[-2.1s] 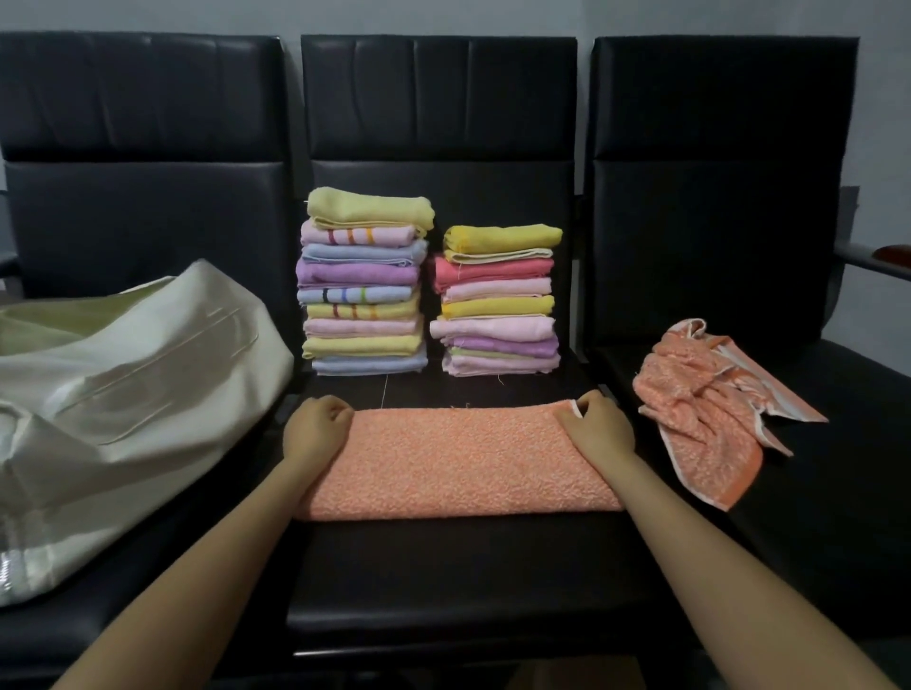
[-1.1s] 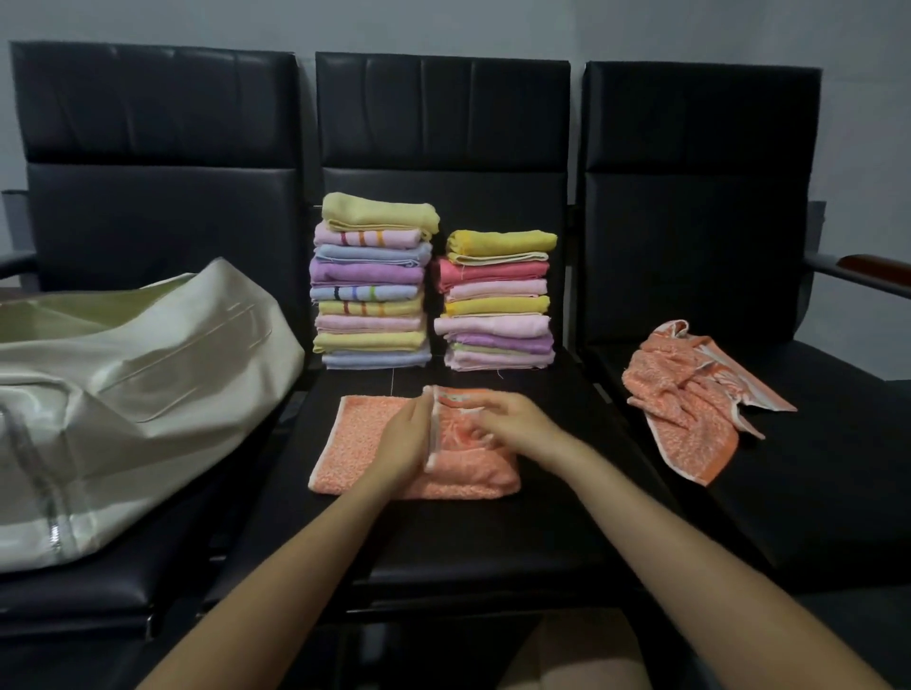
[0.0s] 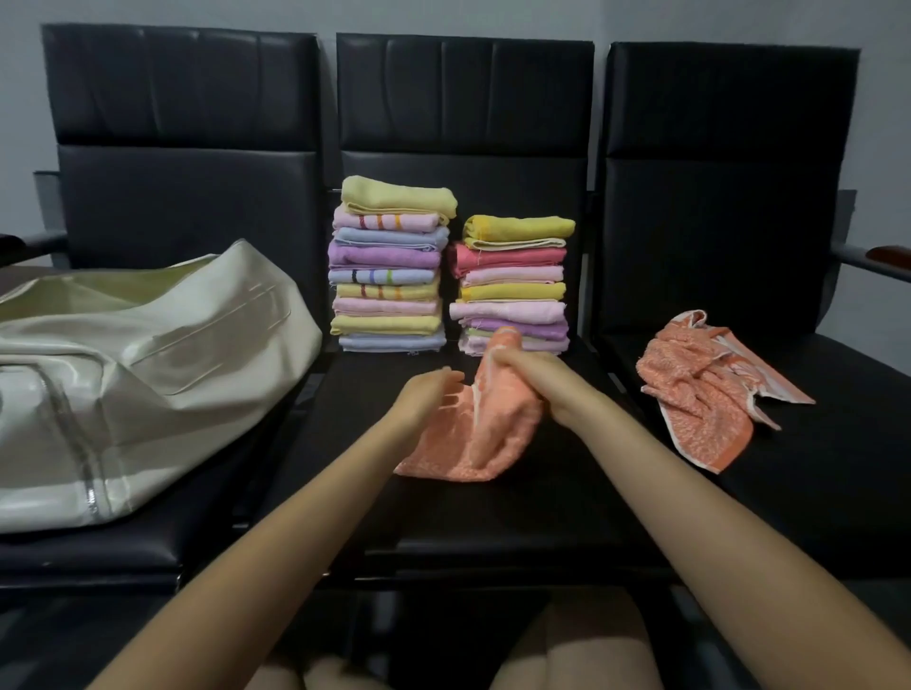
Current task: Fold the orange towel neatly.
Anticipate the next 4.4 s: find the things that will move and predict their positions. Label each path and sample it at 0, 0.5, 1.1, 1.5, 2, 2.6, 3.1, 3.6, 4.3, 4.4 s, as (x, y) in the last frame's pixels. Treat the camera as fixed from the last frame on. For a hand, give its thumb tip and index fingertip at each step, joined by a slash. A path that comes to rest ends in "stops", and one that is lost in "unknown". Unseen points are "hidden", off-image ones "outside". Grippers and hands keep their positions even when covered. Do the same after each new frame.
orange leaf-patterned towel: (473, 421) (438, 421) (471, 392) (490, 309) (525, 183) (520, 204) stops
orange leaf-patterned towel: (709, 384) (709, 384) (709, 384) (709, 384) (709, 384) (709, 384) (707, 376) (636, 313) (435, 388) (435, 403)
left hand: (451, 369)/(466, 379) (406, 392)/(403, 395) (447, 364)/(466, 393) (469, 278)/(477, 295) (499, 181)/(476, 176) (515, 303)/(513, 301) (603, 381)/(604, 382) (566, 260)/(600, 280) (325, 327)/(342, 341) (336, 346)/(356, 348)
right hand: (491, 353)/(488, 365) (437, 406)/(481, 385) (470, 396)/(475, 373) (544, 285)/(523, 316) (567, 182)/(570, 180) (654, 315)/(663, 322) (683, 382)/(690, 386) (615, 261)/(613, 242) (510, 366)/(514, 368) (513, 403)/(513, 408)

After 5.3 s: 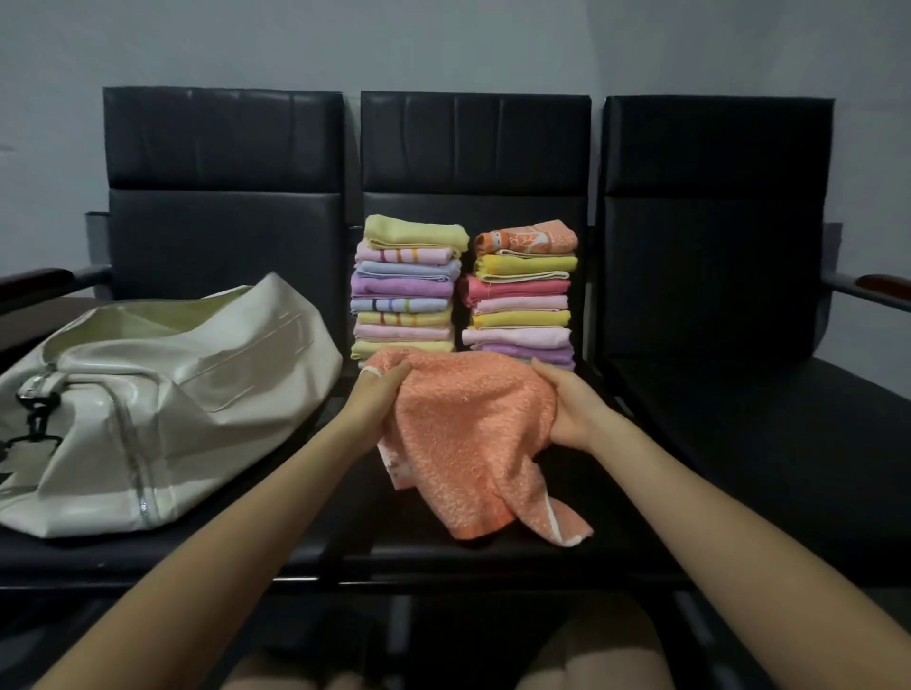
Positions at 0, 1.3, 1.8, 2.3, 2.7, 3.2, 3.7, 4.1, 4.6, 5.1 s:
orange leaf-patterned towel: (470, 435) (477, 471) (469, 452) (482, 449) (468, 462) (475, 445) (468, 441) (465, 454) (473, 451) (463, 468)
left hand: (413, 360)/(411, 353) (388, 401)/(388, 441) (376, 410)/(373, 399) (393, 413)/(393, 438) (389, 381)/(385, 416) (377, 373)/(389, 378) (406, 385)/(402, 399) (416, 402)/(398, 414) (359, 385)/(371, 377) (404, 399)/(407, 418)
right hand: (520, 363)/(497, 367) (533, 406)/(555, 399) (509, 391)/(514, 393) (517, 368)/(506, 353) (519, 383)/(518, 420) (544, 398)/(536, 394) (526, 401)/(525, 417) (515, 439)/(525, 435) (548, 409)/(555, 388) (548, 414)/(551, 401)

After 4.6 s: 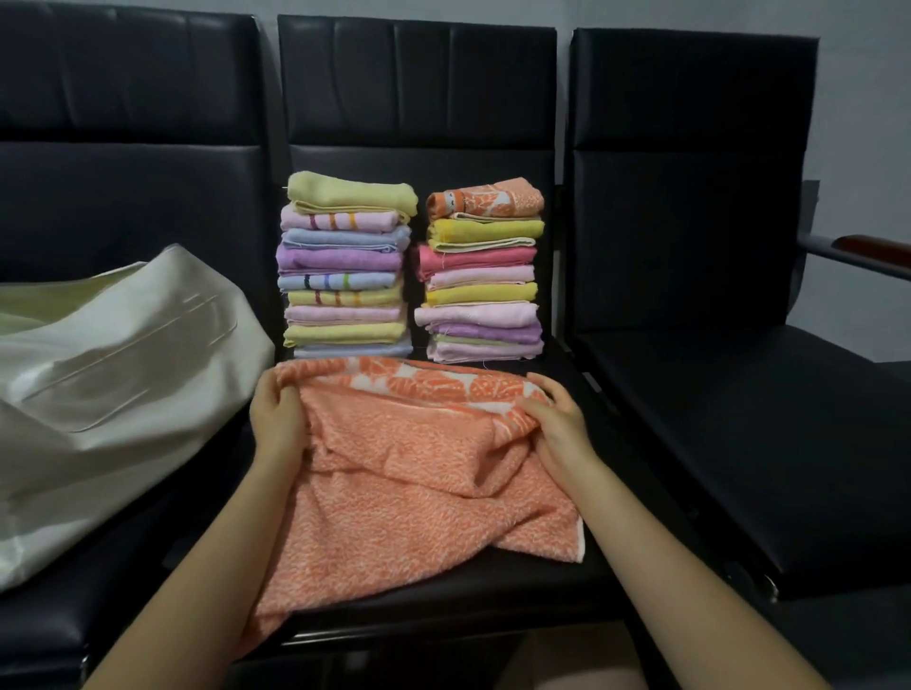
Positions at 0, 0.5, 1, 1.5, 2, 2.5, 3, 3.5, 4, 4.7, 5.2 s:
orange leaf-patterned towel: (416, 477) (415, 496) (419, 481) (413, 483) (407, 468) (425, 457) (416, 459) (428, 467) (420, 464) (446, 484) (425, 478)
left hand: (288, 383)/(303, 371) (347, 395)/(352, 416) (310, 362)/(307, 335) (394, 416)/(395, 416) (384, 491)/(372, 514) (399, 455)/(402, 439) (372, 469)/(376, 467) (370, 414)/(315, 420) (369, 423)/(339, 454) (353, 404)/(337, 430) (332, 400)/(327, 416)
right hand: (515, 401)/(523, 376) (516, 405)/(519, 389) (511, 348)/(526, 325) (501, 387)/(503, 399) (515, 496)/(505, 501) (504, 456)/(506, 435) (519, 465)/(512, 442) (551, 377)/(546, 396) (511, 411)/(513, 424) (547, 352)/(541, 365) (524, 392)/(534, 412)

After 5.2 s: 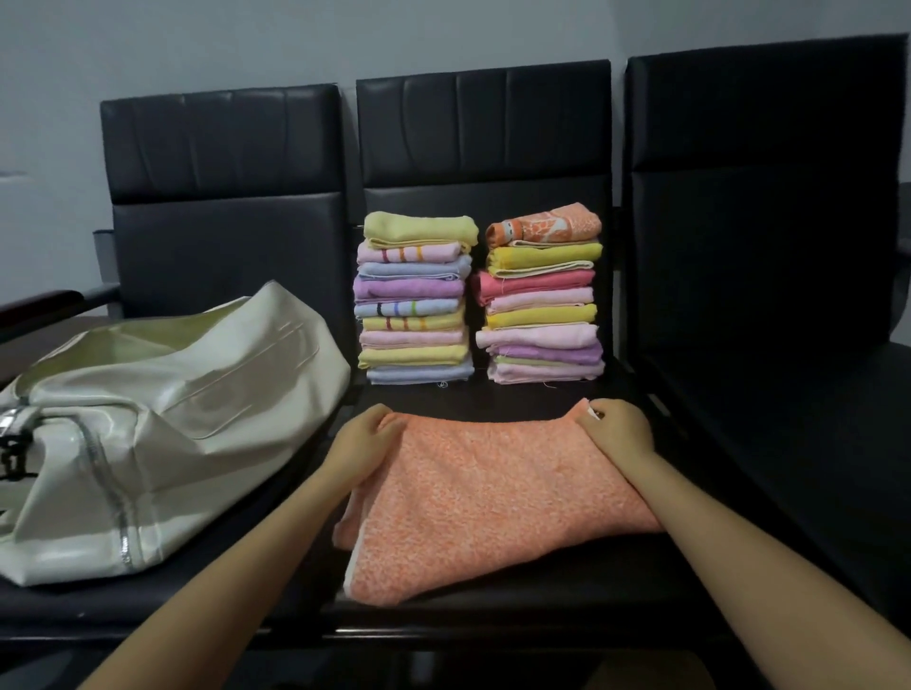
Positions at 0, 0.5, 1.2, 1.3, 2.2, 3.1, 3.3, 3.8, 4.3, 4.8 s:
orange leaf-patterned towel: (487, 494) (497, 488) (496, 484) (501, 479) (478, 450) (484, 481) (474, 480) (468, 476) (480, 479) (479, 482)
left hand: (401, 417)/(397, 431) (393, 427)/(383, 428) (388, 431)/(383, 439) (377, 419)/(379, 424) (348, 271)/(352, 293) (490, 460)/(481, 445) (507, 506)/(497, 467) (508, 497)/(496, 460) (509, 497)/(495, 461) (513, 523)/(499, 486)
right hand: (584, 413)/(595, 433) (587, 421)/(589, 414) (599, 411)/(603, 435) (598, 401)/(598, 422) (621, 258)/(613, 288) (615, 439)/(613, 426) (618, 489)/(612, 477) (610, 519)/(610, 495) (644, 508)/(630, 493) (660, 527)/(642, 509)

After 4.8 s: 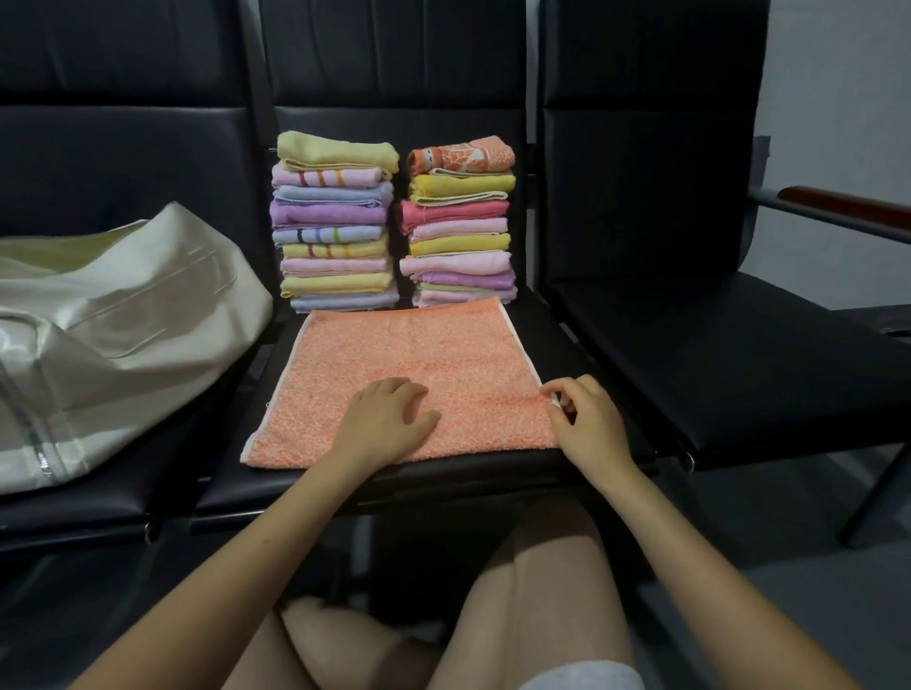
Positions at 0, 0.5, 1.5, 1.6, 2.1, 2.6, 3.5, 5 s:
orange leaf-patterned towel: (406, 383) (400, 391) (403, 374) (403, 368) (421, 386) (416, 370) (413, 359) (388, 364)
left hand: (436, 411)/(424, 388) (428, 416)/(421, 388) (379, 430)/(348, 417) (357, 409)/(322, 416) (324, 370)/(311, 385) (313, 335)/(311, 341) (414, 342)/(412, 330) (393, 351)/(405, 346)
right hand: (553, 406)/(540, 394) (455, 458)/(448, 408) (516, 397)/(495, 397) (520, 386)/(506, 392) (531, 330)/(536, 356) (501, 326)/(508, 327) (481, 307)/(476, 299) (436, 341)/(438, 353)

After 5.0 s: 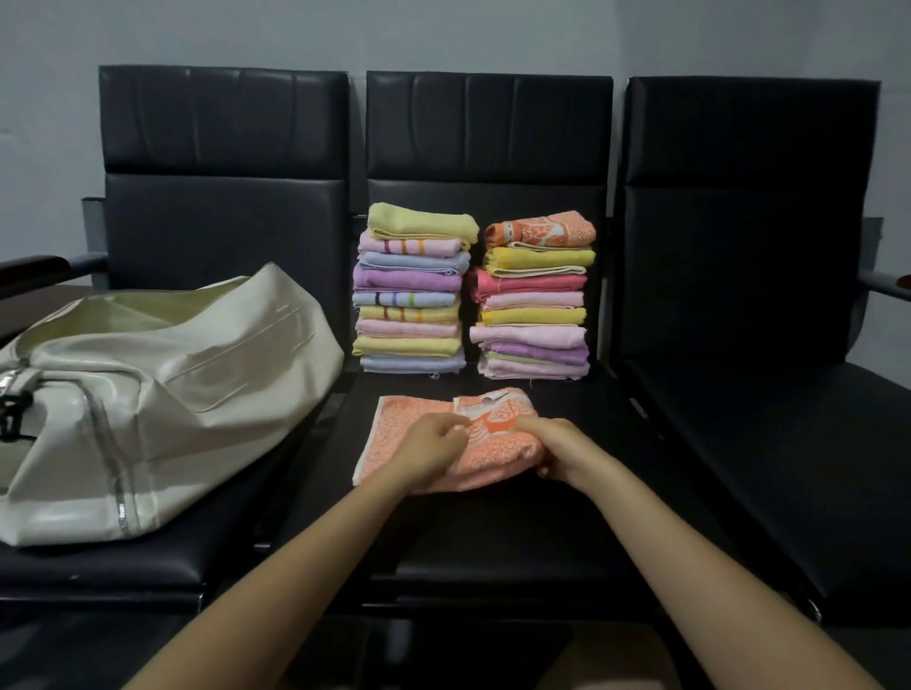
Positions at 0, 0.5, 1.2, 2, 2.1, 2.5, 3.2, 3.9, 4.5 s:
orange leaf-patterned towel: (453, 441) (435, 438) (427, 462) (459, 454) (453, 453) (463, 424) (525, 279) (545, 226) (551, 237)
left hand: (459, 427)/(470, 422) (434, 397)/(434, 417) (399, 447)/(394, 449) (427, 448)/(427, 451) (422, 447)/(422, 447) (438, 394)/(460, 418) (495, 256)/(480, 272) (508, 211)/(508, 210) (524, 216)/(517, 219)
right hand: (506, 423)/(506, 435) (444, 432)/(433, 428) (431, 456)/(454, 471) (468, 463)/(478, 453) (463, 459)/(476, 450) (473, 416)/(489, 396) (552, 287)/(555, 285) (567, 212)/(570, 212) (555, 231)/(554, 257)

